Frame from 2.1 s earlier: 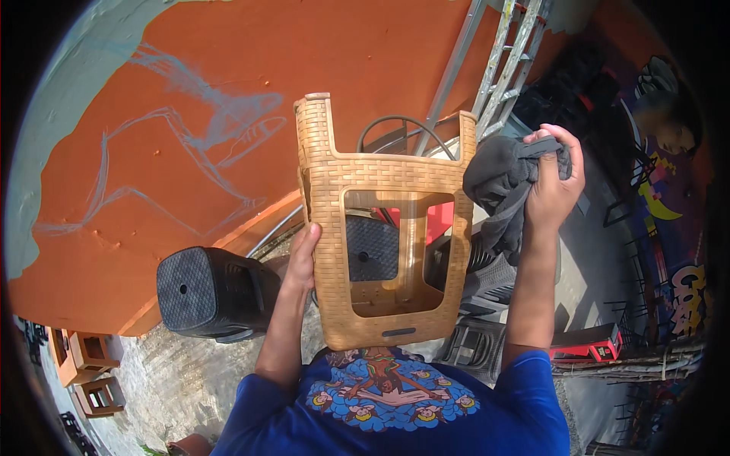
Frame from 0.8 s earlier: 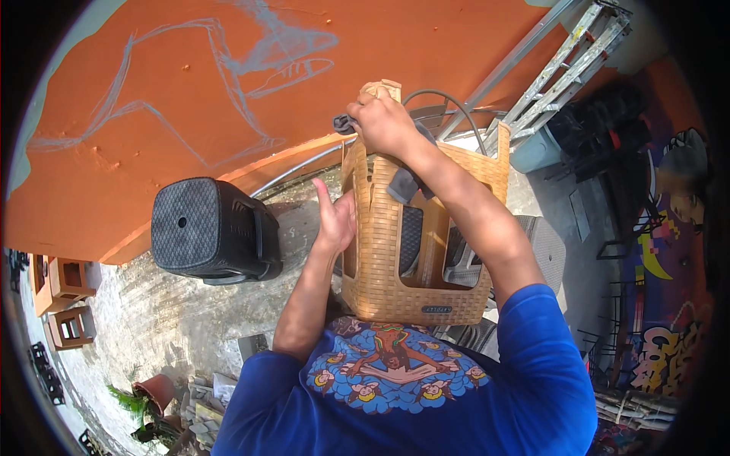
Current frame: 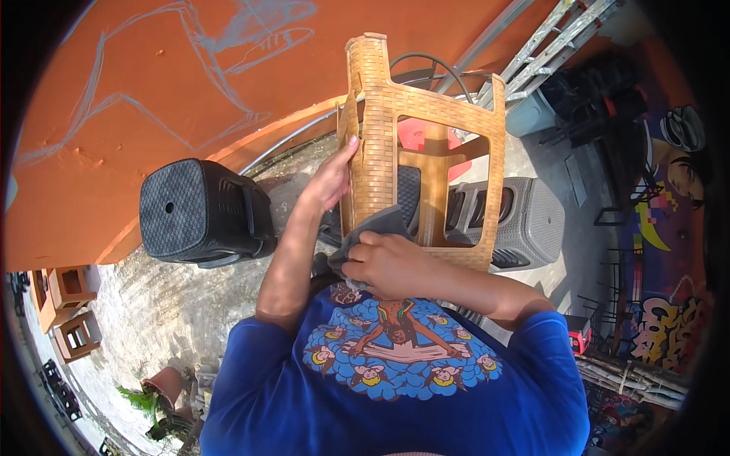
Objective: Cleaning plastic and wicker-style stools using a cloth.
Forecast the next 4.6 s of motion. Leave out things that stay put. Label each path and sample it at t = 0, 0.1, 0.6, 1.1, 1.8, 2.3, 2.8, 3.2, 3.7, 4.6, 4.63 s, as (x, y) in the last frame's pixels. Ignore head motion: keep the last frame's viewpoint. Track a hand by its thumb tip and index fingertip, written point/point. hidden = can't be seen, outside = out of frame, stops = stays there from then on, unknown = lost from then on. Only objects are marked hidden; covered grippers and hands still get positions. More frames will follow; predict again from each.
tan wicker-style plastic stool: (420, 165) (420, 163) (412, 162) (392, 148) (387, 150) (401, 134) (371, 125) (372, 124) (405, 138) (456, 18) (442, 19)
dark grey cloth: (371, 234) (370, 235) (486, 216) (476, 221) (486, 229) (468, 203) (452, 183) (466, 180) (511, 157) (591, 198) (590, 190)
left hand: (344, 130)/(381, 145) (354, 131)/(376, 142) (336, 121)/(360, 130) (305, 125)/(332, 125) (372, 110)/(393, 100) (429, 147)/(412, 146) (425, 179)/(404, 187) (424, 181)/(402, 185) (415, 198)/(396, 213) (412, 163)/(381, 157) (408, 165)/(379, 158)
right hand: (371, 277)/(355, 262) (380, 281)/(362, 265) (474, 244)/(494, 213) (466, 249)/(481, 221) (474, 248)/(498, 221) (446, 235)/(459, 205) (438, 208)/(448, 186) (453, 200)/(473, 184) (504, 159)/(507, 158) (606, 206)/(606, 172) (607, 199)/(608, 159)

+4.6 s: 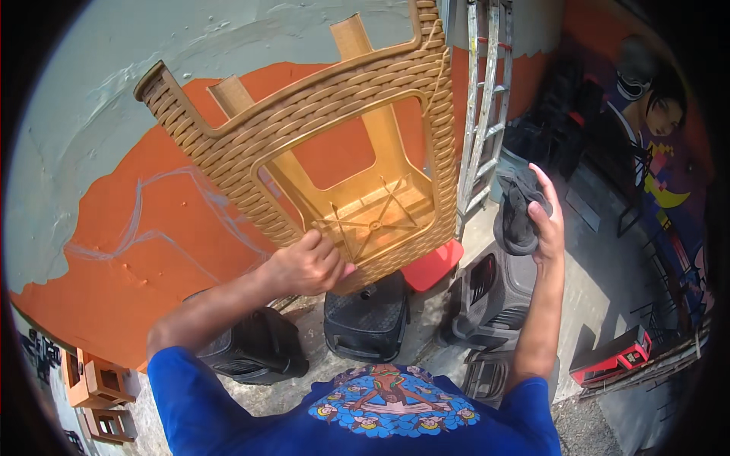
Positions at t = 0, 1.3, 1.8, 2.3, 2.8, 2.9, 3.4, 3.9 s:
tan wicker-style plastic stool: (331, 154) (362, 239) (390, 260) (411, 270) (372, 294) (370, 295) (374, 283) (375, 284)
dark grey cloth: (520, 211) (445, 257) (448, 262) (446, 352) (341, 279) (348, 283) (346, 285) (336, 269)
left hand: (345, 262)/(321, 262) (266, 228)/(298, 229) (327, 253)/(329, 253) (358, 297)/(355, 285) (329, 340)/(326, 323) (315, 349)/(310, 332) (337, 232)/(310, 212) (327, 238)/(317, 212)
right hand: (532, 207)/(530, 171) (468, 268)/(452, 257) (458, 287)/(454, 276) (443, 358)/(446, 348) (348, 288)/(351, 274) (349, 288)/(357, 269) (348, 286)/(348, 280) (333, 273)/(335, 259)

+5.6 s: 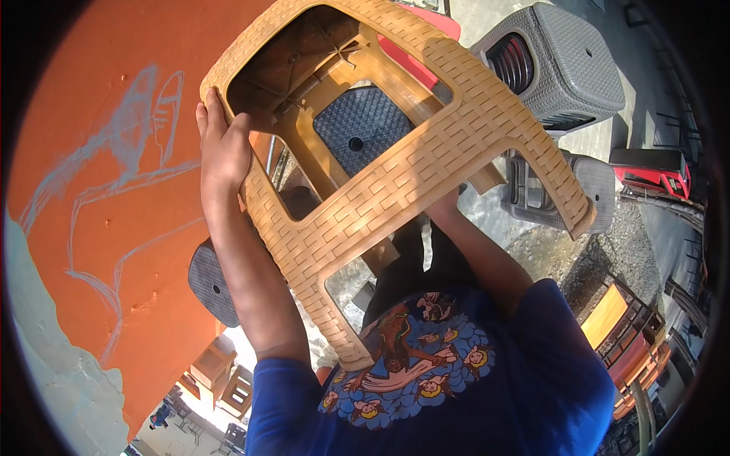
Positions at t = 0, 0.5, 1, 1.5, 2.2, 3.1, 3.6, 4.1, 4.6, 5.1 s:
tan wicker-style plastic stool: (371, 160) (370, 150) (378, 146) (405, 165) (401, 163) (327, 121) (336, 119) (325, 122) (334, 116) (318, 131)
dark grey cloth: hidden (299, 124) (384, 98) (441, 151) (471, 223) (373, 191) (407, 142) (390, 173) (451, 144) (390, 128)
left hand: (238, 117)/(208, 94) (243, 122)/(212, 95) (251, 105)/(216, 84) (283, 100)/(249, 64) (282, 92)/(249, 59) (223, 2)/(207, 33) (310, 2)/(246, 27) (284, 11)/(220, 45) (311, 9)/(233, 32) (312, 12)/(238, 42)
right hand: (406, 181)/(412, 166) (312, 139)/(303, 120) (406, 100)/(409, 93) (487, 193)/(490, 172) (475, 212)/(477, 196) (393, 158)/(375, 138) (415, 137)/(418, 118) (409, 173)/(402, 154) (457, 174)/(457, 163) (304, 87)/(301, 72)

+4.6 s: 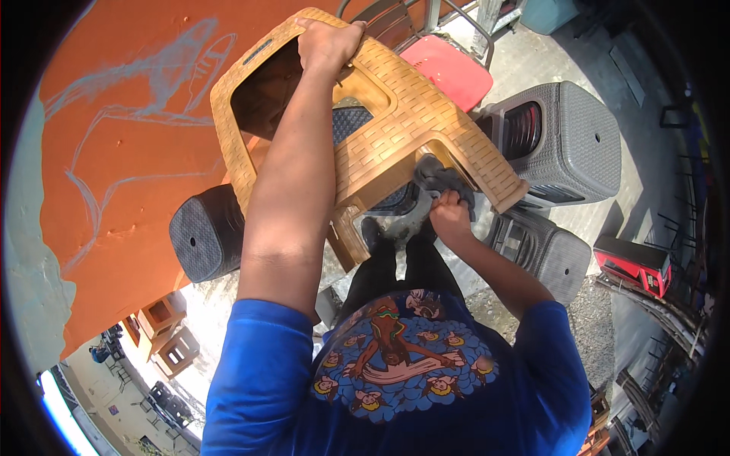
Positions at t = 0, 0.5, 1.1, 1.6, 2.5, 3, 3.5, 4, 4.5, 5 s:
tan wicker-style plastic stool: (348, 125) (330, 133) (313, 143) (336, 129) (315, 130) (344, 132) (357, 141) (361, 136) (363, 119) (341, 123)
dark grey cloth: (443, 182) (393, 151) (326, 116) (439, 215) (428, 231) (412, 237) (386, 208) (395, 164) (365, 185) (324, 106)
left hand: (363, 27)/(293, 22) (363, 30)/(294, 32) (324, 46)/(257, 51) (337, 33)/(272, 33) (201, 77)/(195, 100) (221, 183)/(251, 160) (395, 117)/(339, 137) (410, 147)/(348, 144) (425, 121)/(356, 125) (407, 179)/(354, 172)
right hand: (439, 210)/(442, 201) (333, 90)/(336, 76) (336, 149)/(330, 137) (454, 230)/(462, 227) (423, 213)/(423, 211) (412, 218)/(412, 217) (395, 168)/(405, 155) (419, 158)/(420, 153) (379, 176)/(378, 171) (374, 136)/(375, 124)

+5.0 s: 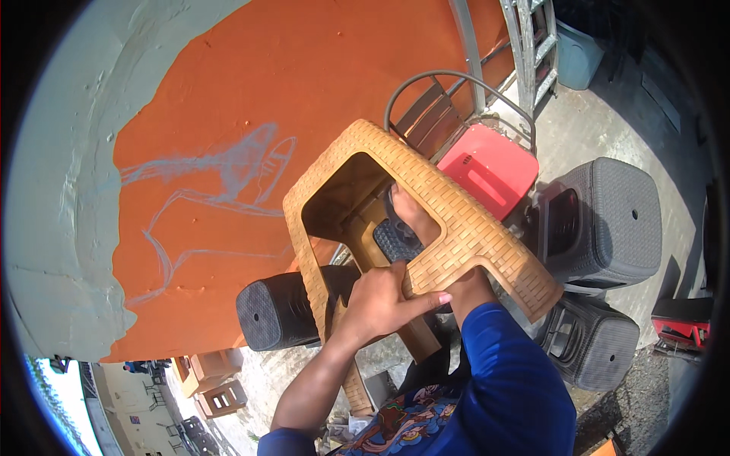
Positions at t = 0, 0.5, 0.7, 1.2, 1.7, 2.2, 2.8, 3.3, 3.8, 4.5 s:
tan wicker-style plastic stool: (394, 245) (425, 240) (443, 244) (453, 251) (441, 247) (410, 261) (377, 237) (416, 233) (402, 235) (398, 228)
dark grey cloth: (394, 207) (463, 212) (467, 295) (482, 275) (434, 309) (487, 264) (449, 291) (444, 296) (442, 266) hidden
left hand: (444, 300)/(403, 287) (484, 279)/(465, 208) (498, 286)/(490, 218) (479, 288)/(472, 224) (503, 258)/(476, 202) (443, 262)/(420, 198) (511, 219)/(486, 175) (402, 282)/(374, 239) (400, 289)/(370, 264) (414, 290)/(382, 268)
right hand: (437, 239)/(440, 227) (448, 235)/(452, 220) (482, 269)/(488, 258) (497, 281)/(504, 270) (428, 292)/(431, 283) (492, 273)/(508, 245) (438, 277)/(440, 273) (456, 280)/(461, 283) (456, 256)/(452, 247) (461, 226)/(468, 207)

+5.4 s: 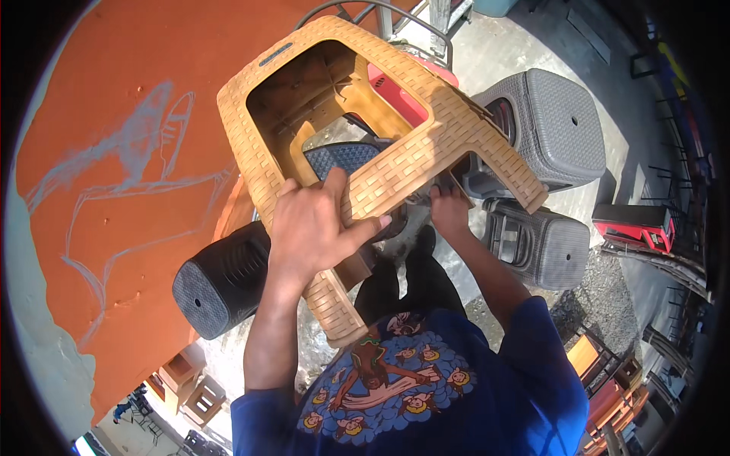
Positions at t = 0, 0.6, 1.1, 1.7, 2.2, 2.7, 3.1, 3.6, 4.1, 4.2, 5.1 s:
tan wicker-style plastic stool: (359, 160) (340, 199) (310, 213) (307, 211) (311, 213) (311, 205) (307, 198) (278, 206) (298, 192) (300, 190) (299, 197)
dark grey cloth: (439, 188) (422, 193) (369, 252) (355, 247) (343, 252) (400, 203) (408, 166) (286, 166) (420, 176) (413, 191) (291, 158)
left hand: (380, 226)/(336, 206) (346, 166)/(293, 156) (428, 147)/(369, 125) (333, 223)/(315, 144) (332, 211)/(324, 134) (325, 220)/(315, 138) (333, 220)/(320, 136) (324, 239)/(302, 154) (337, 223)/(321, 136) (336, 224)/(321, 138) (338, 248)/(326, 162)
right hand: (435, 198)/(436, 190) (423, 206)/(427, 188) (365, 209)/(364, 197) (354, 214)/(351, 209) (360, 244)/(354, 234) (441, 202)/(441, 195) (363, 186)/(351, 158) (354, 185)/(346, 160) (396, 181)/(394, 166) (423, 207)/(428, 195) (310, 185)/(305, 157)

